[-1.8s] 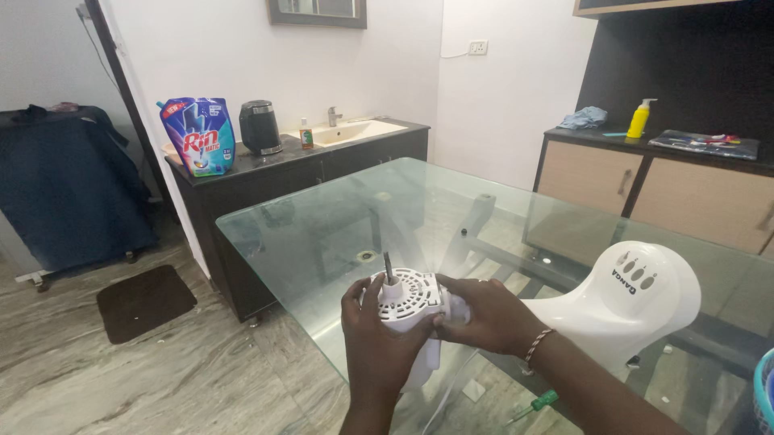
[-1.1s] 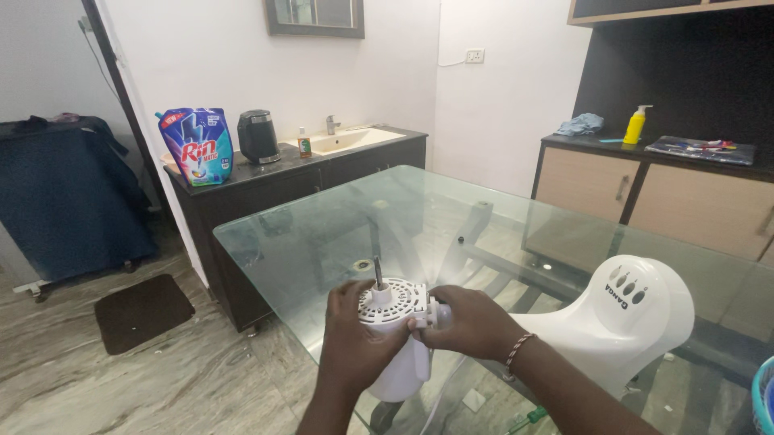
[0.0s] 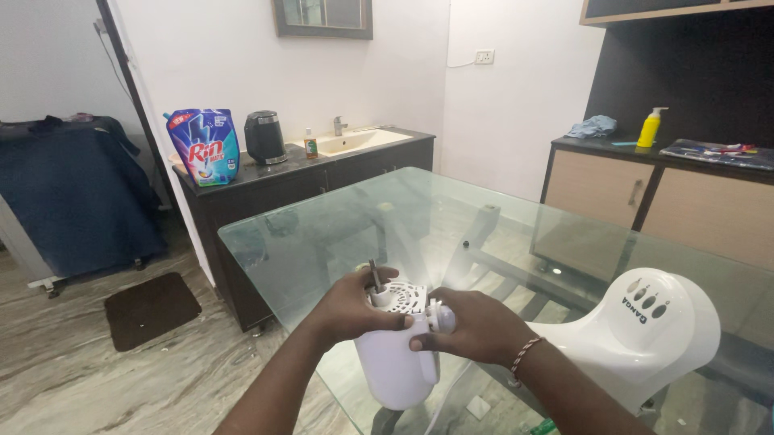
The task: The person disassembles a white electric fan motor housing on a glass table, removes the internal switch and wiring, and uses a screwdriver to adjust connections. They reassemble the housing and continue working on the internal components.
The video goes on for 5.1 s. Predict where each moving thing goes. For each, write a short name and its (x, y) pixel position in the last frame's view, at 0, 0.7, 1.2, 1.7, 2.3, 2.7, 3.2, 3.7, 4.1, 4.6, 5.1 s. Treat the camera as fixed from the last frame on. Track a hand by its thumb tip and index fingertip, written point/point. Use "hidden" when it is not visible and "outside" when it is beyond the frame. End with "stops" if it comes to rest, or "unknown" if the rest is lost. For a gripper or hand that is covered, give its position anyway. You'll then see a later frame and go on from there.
white fan body with motor housing: (550, 343) (547, 346) (545, 336) (552, 338) (551, 338) (543, 343) (518, 343) (515, 338) (486, 318) (472, 320) (461, 318)
left hand: (405, 324)/(393, 274) (403, 350)/(390, 274) (422, 360)/(387, 282) (390, 294)/(384, 282) (356, 298)/(380, 298) (354, 296)/(376, 286) (377, 312)/(342, 310) (371, 309)/(356, 298) (344, 268)/(344, 271) (341, 251)/(314, 262) (499, 363)/(512, 304)
right hand: (415, 348)/(428, 307) (413, 344)/(430, 306) (429, 346)/(431, 303) (430, 338)/(429, 298) (421, 348)/(421, 297) (432, 362)/(438, 277) (562, 350)/(600, 326) (608, 340)/(651, 348) (571, 333)/(596, 326) (560, 357)/(562, 336) (602, 385)/(589, 343)

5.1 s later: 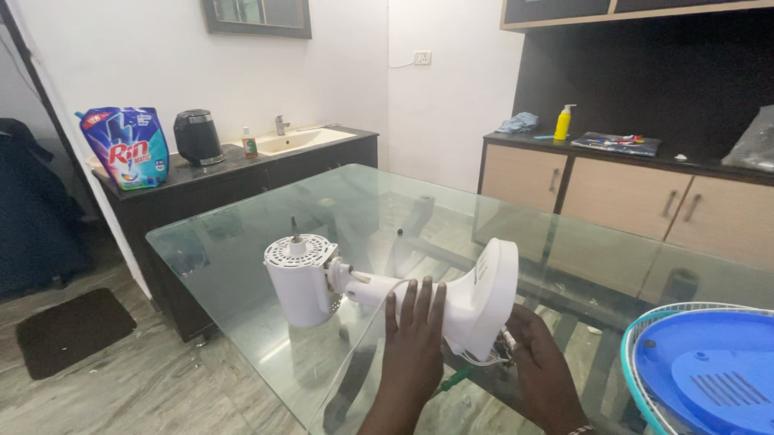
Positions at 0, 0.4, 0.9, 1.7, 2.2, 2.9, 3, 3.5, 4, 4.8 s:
white fan body with motor housing: (397, 300) (393, 293) (384, 291) (387, 293) (382, 297) (387, 297) (389, 297) (394, 302) (390, 307) (383, 275)
black push-button switch with wires: (504, 344) (499, 350) (501, 353) (523, 316) (507, 313) (498, 295) (496, 294) hidden hidden (412, 309)
left hand: (430, 336)/(439, 282) (444, 325)/(434, 281) (433, 322)/(423, 277) (435, 326)/(430, 285) (427, 325)/(423, 286) (432, 334)/(431, 286) (434, 335)/(431, 287) (430, 345)/(427, 288) (490, 328)/(436, 274) (392, 308)/(397, 298)
right hand: (517, 346)/(506, 312) (513, 371)/(512, 331) (480, 370)/(507, 334) (513, 332)/(526, 298) (499, 331)/(512, 291) (502, 311)/(502, 275) (499, 314)/(501, 277) (487, 320)/(488, 292) (479, 317)/(476, 286) (427, 323)/(422, 297)

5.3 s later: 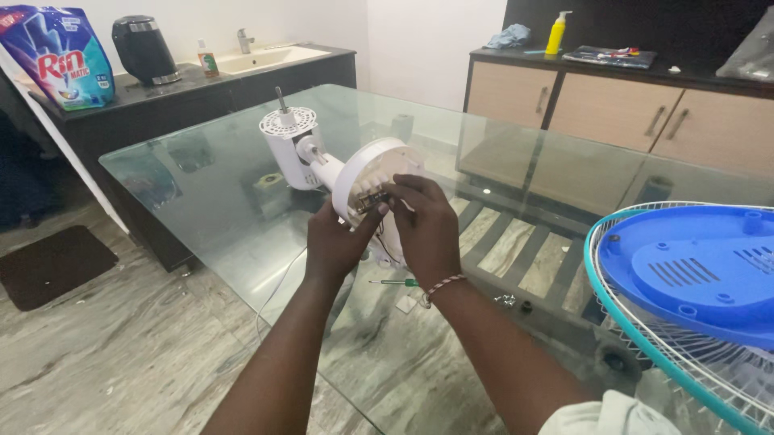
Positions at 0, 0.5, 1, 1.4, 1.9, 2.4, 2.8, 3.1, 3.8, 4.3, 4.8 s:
white fan body with motor housing: (342, 181) (350, 173) (349, 177) (347, 168) (341, 167) (334, 155) (330, 151) (328, 149) (319, 141) (311, 140) (312, 142)
black push-button switch with wires: (374, 197) (374, 182) (377, 184) (380, 186) (377, 183) (372, 165) (371, 166) (366, 167) (358, 159) (353, 155) (356, 165)
green-handled screwdriver: (405, 282) (405, 282) (405, 282) (458, 271) (470, 270) stops
small white wired capacitor: hidden hidden hidden hidden hidden (403, 249) (422, 269) (408, 267) (417, 260) (375, 220) (371, 213)
left hand: (384, 208)/(365, 196) (378, 192)/(362, 181) (382, 194)/(364, 182) (384, 195)/(369, 183) (381, 192)/(364, 181) (373, 172)/(360, 164) (370, 170)/(362, 163) (364, 167)/(357, 162) (354, 160)/(349, 157) (343, 157)/(341, 159) (350, 162)/(345, 164)
right hand: (394, 202)/(387, 183) (417, 231)/(403, 207) (412, 293)/(423, 264) (461, 269)/(459, 263) (376, 281)/(401, 253) (401, 250)/(404, 252) (426, 221)/(422, 208) (402, 242)/(409, 223) (401, 258)/(403, 239) (367, 223)/(367, 205) (371, 231)/(362, 203)

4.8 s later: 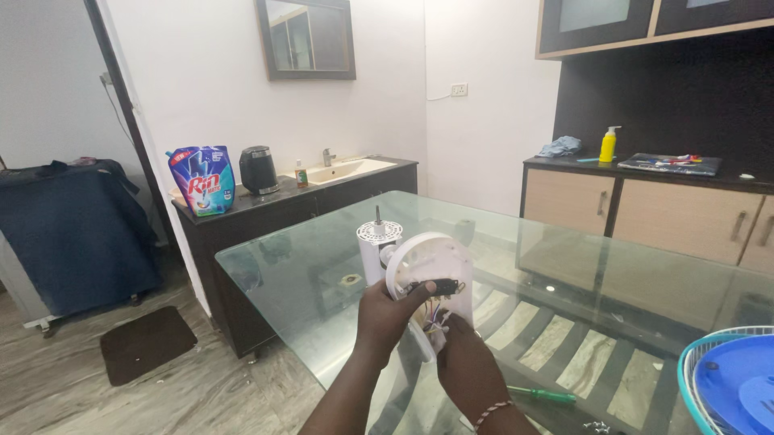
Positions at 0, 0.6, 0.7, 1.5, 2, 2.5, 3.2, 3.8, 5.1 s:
white fan body with motor housing: (399, 268) (400, 274) (400, 275) (401, 282) (403, 286) (407, 294) (409, 294) (449, 299) (436, 300)
black push-button switch with wires: (434, 288) (436, 295) (437, 300) (438, 300) (433, 303) (440, 304) (444, 308) (527, 321) (514, 342)
left hand: (431, 287)/(424, 285) (432, 296)/(423, 292) (434, 300)/(423, 296) (410, 296)/(418, 294) (394, 303)/(415, 299) (439, 326)/(429, 315) (445, 326)/(433, 315) (527, 346)/(507, 321) (523, 370)/(479, 343)
right hand: (444, 345)/(436, 318) (455, 344)/(458, 333) (455, 326)/(447, 336) (447, 304)/(443, 311) (443, 308)/(440, 312) (451, 303)/(446, 307) (463, 303)/(457, 308) (520, 306)/(512, 301) (499, 351)/(499, 322)

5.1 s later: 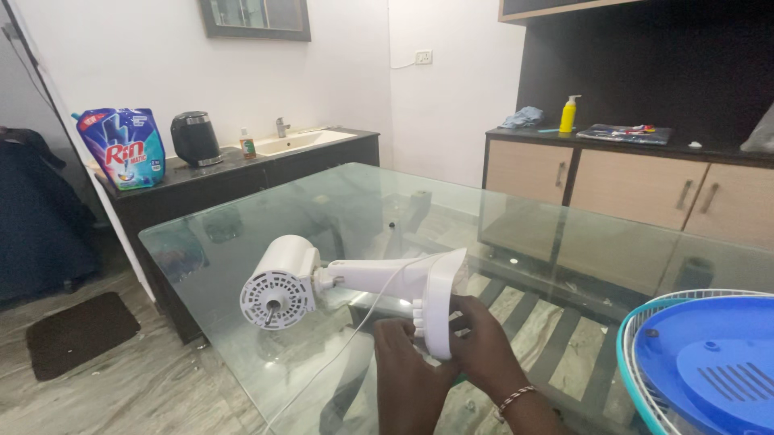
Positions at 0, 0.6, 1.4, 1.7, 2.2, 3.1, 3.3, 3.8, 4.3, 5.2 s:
white fan body with motor housing: (369, 278) (363, 269) (352, 264) (371, 261) (411, 252) (397, 265) (399, 268) (399, 271) (399, 270) (432, 248)
black push-button switch with wires: (455, 320) (420, 302) (393, 289) (418, 292) (409, 283) (381, 291) (381, 292) (379, 298) (378, 310) (420, 288)
left hand: (460, 351)/(413, 324) (427, 339)/(386, 296) (389, 313)/(371, 272) (413, 317)/(402, 266) (399, 306)/(400, 274) (360, 297)/(362, 280) (364, 299)/(368, 285) (360, 300)/(361, 280) (352, 300)/(358, 282) (405, 275)/(407, 259)
right hand: (439, 330)/(441, 299) (407, 317)/(413, 291) (388, 303)/(399, 276) (410, 309)/(422, 280) (398, 298)/(420, 282) (371, 310)/(389, 280) (376, 310)/(389, 280) (372, 311)/(386, 284) (382, 297)/(383, 282) (424, 275)/(425, 270)

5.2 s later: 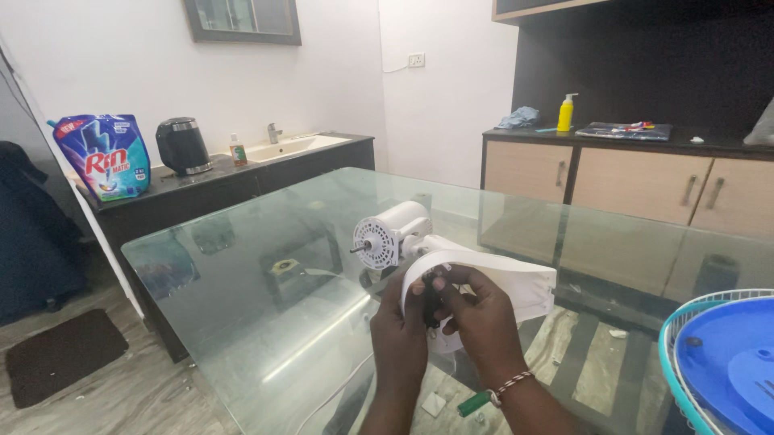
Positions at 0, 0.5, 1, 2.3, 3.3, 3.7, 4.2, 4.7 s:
white fan body with motor housing: (444, 254) (441, 246) (439, 243) (440, 243) (440, 250) (440, 249) (431, 247) (419, 236)
black push-button switch with wires: (432, 297) (429, 289) (420, 282) (429, 282) (421, 285) (419, 286) (399, 274) (379, 268)
left hand: (416, 284)/(416, 266) (412, 272)/(419, 259) (395, 268)/(404, 250) (405, 265)/(416, 250) (399, 266)/(406, 254) (397, 266)/(407, 252) (402, 269)/(388, 247) (373, 248)/(372, 232)
right hand: (436, 283)/(436, 277) (437, 273)/(433, 264) (441, 269)/(441, 266) (413, 294)/(441, 274) (412, 299)/(433, 283) (410, 304)/(433, 285) (403, 299)/(411, 274) (418, 276)/(428, 255)

